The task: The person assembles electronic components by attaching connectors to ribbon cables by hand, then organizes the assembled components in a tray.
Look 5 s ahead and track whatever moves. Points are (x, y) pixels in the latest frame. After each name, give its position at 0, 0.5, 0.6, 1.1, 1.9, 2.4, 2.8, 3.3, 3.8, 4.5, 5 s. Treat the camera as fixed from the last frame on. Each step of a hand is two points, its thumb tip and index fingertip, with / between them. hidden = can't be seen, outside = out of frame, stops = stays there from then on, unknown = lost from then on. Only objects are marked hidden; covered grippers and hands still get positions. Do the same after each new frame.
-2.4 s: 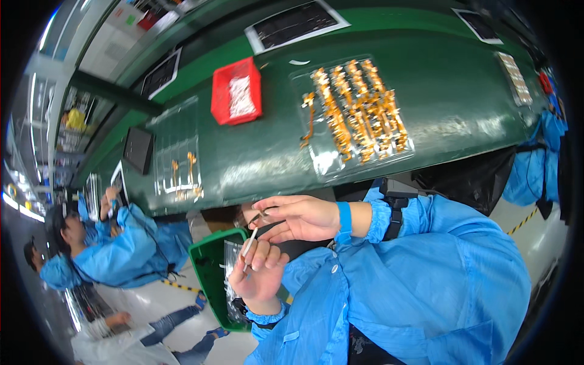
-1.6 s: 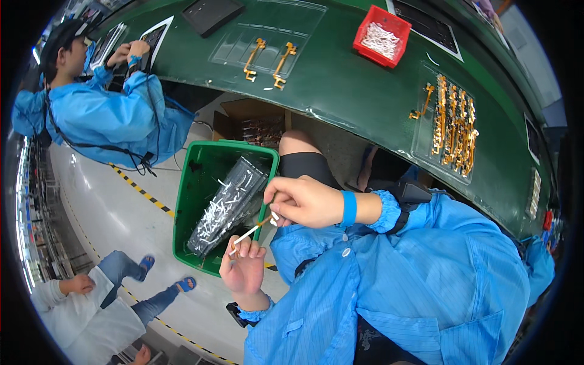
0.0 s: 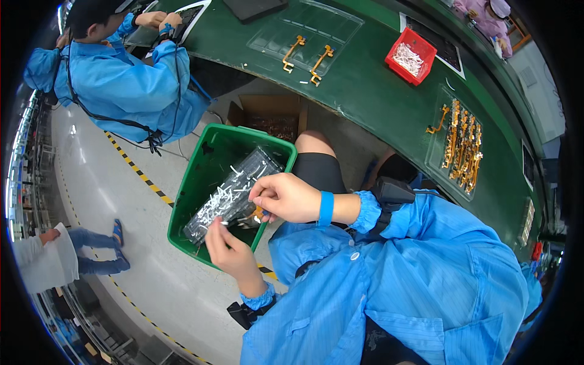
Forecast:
orange flex ribbon cable: (255, 214) (261, 210) (263, 211) (272, 215) (273, 212) (274, 213) (276, 211) (291, 217) (292, 206) (266, 197) (279, 202)
left hand: (223, 229)/(220, 220) (267, 221)/(261, 218) (270, 220)/(264, 219) (273, 222)/(270, 223) (271, 219)/(269, 219) (225, 222)/(223, 220) (269, 220)/(275, 218) (289, 220)/(289, 221) (289, 211)/(288, 205) (217, 227)/(218, 238) (265, 209)/(280, 208)
right hand: (257, 201)/(253, 202) (262, 197)/(259, 199) (263, 198)/(260, 199) (269, 204)/(264, 207) (277, 212)/(272, 206) (277, 210)/(271, 205) (278, 203)/(271, 204) (296, 214)/(299, 220) (301, 210)/(298, 209) (285, 198)/(283, 198) (298, 200)/(296, 201)

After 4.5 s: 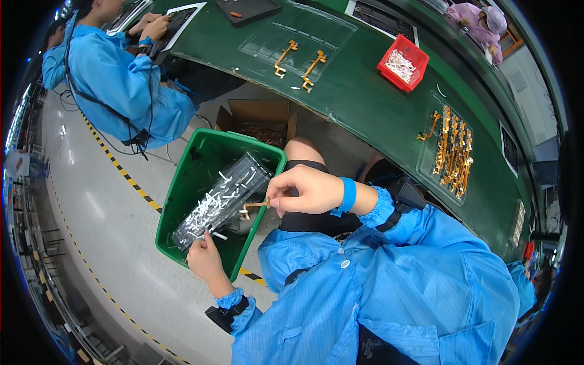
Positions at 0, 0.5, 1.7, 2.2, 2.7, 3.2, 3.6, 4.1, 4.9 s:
orange flex ribbon cable: (255, 205) (269, 210) (287, 220) (274, 221) (276, 224) (274, 222) (287, 223) (323, 160) (270, 62)
left hand: (205, 235)/(207, 247) (254, 217)/(269, 217) (280, 220)/(279, 211) (271, 226)/(264, 222) (270, 222)/(266, 224) (191, 232)/(187, 227) (274, 220)/(278, 216) (297, 155)/(301, 160) (261, 75)/(263, 78)
right hand: (274, 206)/(273, 207) (288, 208)/(286, 209) (296, 220)/(292, 219) (284, 218)/(282, 219) (288, 222)/(283, 226) (286, 217)/(284, 222) (286, 215)/(287, 222) (346, 180)/(336, 179) (287, 48)/(286, 49)

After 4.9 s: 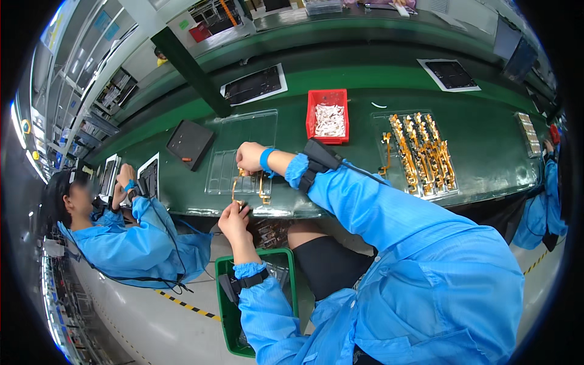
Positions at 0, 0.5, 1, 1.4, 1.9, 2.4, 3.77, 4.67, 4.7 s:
orange flex ribbon cable: (388, 153) (388, 153) (388, 153) (388, 153) (385, 148) (392, 169) (281, 322) (289, 314) (290, 314)
left hand: (235, 200)/(239, 200) (240, 200)/(235, 198) (225, 199)/(223, 201) (382, 169)/(378, 156) (384, 165)/(380, 162) (380, 187)/(380, 187) (275, 334)/(277, 335) (291, 313)/(287, 315) (291, 313)/(287, 315)
right hand: (240, 165)/(241, 165) (243, 165)/(240, 166) (372, 266)/(367, 266) (448, 183)/(453, 168) (443, 185)/(446, 166) (441, 208)/(434, 193) (285, 304)/(280, 302) (291, 308)/(284, 309) (292, 308)/(285, 309)

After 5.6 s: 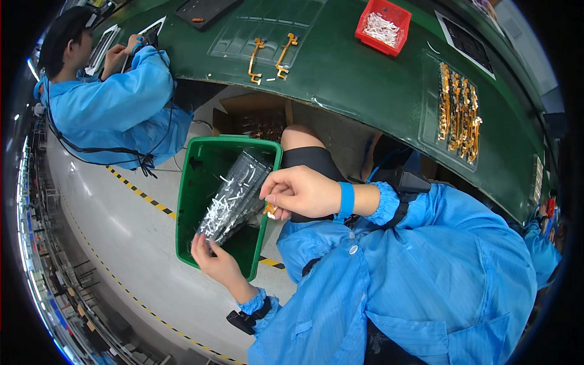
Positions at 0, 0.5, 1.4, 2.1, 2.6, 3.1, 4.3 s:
orange flex ribbon cable: (269, 210) (271, 211) (285, 218) (290, 214) (297, 204) (291, 206) (313, 204)
left hand: (206, 242)/(201, 237) (271, 225)/(266, 219) (251, 222)/(248, 221) (277, 221)/(285, 224) (280, 200)/(275, 197) (284, 208)/(285, 199) (288, 199)/(293, 193)
right hand: (271, 198)/(264, 200) (272, 198)/(266, 199) (285, 209)/(280, 207) (305, 195)/(297, 191) (311, 205)/(306, 209) (308, 205)/(300, 205) (332, 203)/(323, 206)

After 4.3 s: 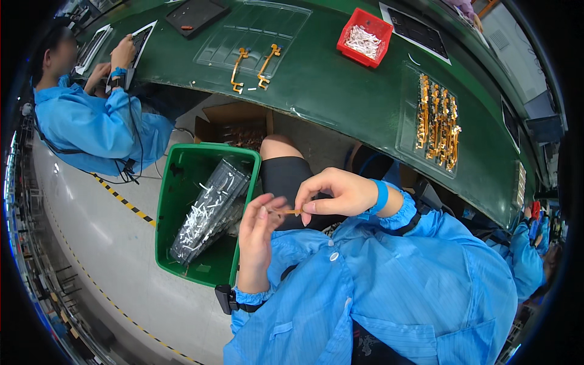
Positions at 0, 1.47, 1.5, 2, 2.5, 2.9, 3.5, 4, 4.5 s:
orange flex ribbon cable: (289, 212) (344, 189) (343, 190) (321, 192) (295, 198) (313, 164) (248, 55) (233, 61) hidden
left hand: (266, 207)/(270, 201) (326, 195)/(328, 188) (326, 195)/(328, 189) (220, 212)/(214, 206) (268, 201)/(276, 196) (279, 167)/(288, 172) (211, 82)/(220, 81) (233, 76)/(235, 79) (231, 77)/(226, 81)
right hand: (308, 210)/(299, 213) (343, 196)/(338, 198) (342, 196)/(338, 198) (332, 198)/(325, 200) (301, 201)/(300, 209) (322, 189)/(315, 178) (273, 47)/(263, 55) (246, 44)/(246, 41) (229, 14)/(239, 19)

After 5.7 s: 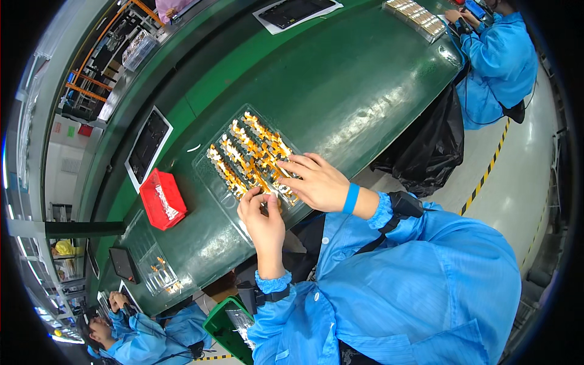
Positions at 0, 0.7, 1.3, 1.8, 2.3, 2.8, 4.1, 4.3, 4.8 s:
orange flex ribbon cable: (262, 185) (211, 203) (229, 305) (244, 333) (245, 340) (238, 340) (238, 339) (239, 336) (242, 337)
left hand: (272, 196)/(269, 199) (204, 223)/(210, 225) (231, 329)/(228, 319) (245, 333)/(242, 333) (243, 338)/(244, 340) (251, 363)/(249, 364) (246, 339)/(241, 343) (247, 336)/(242, 339) (247, 336)/(247, 338)
right hand: (296, 192)/(283, 180) (253, 189)/(230, 184) (235, 305)/(233, 306) (238, 334)/(245, 333) (239, 341)/(249, 338) (232, 339)/(243, 341) (236, 338)/(240, 337) stops

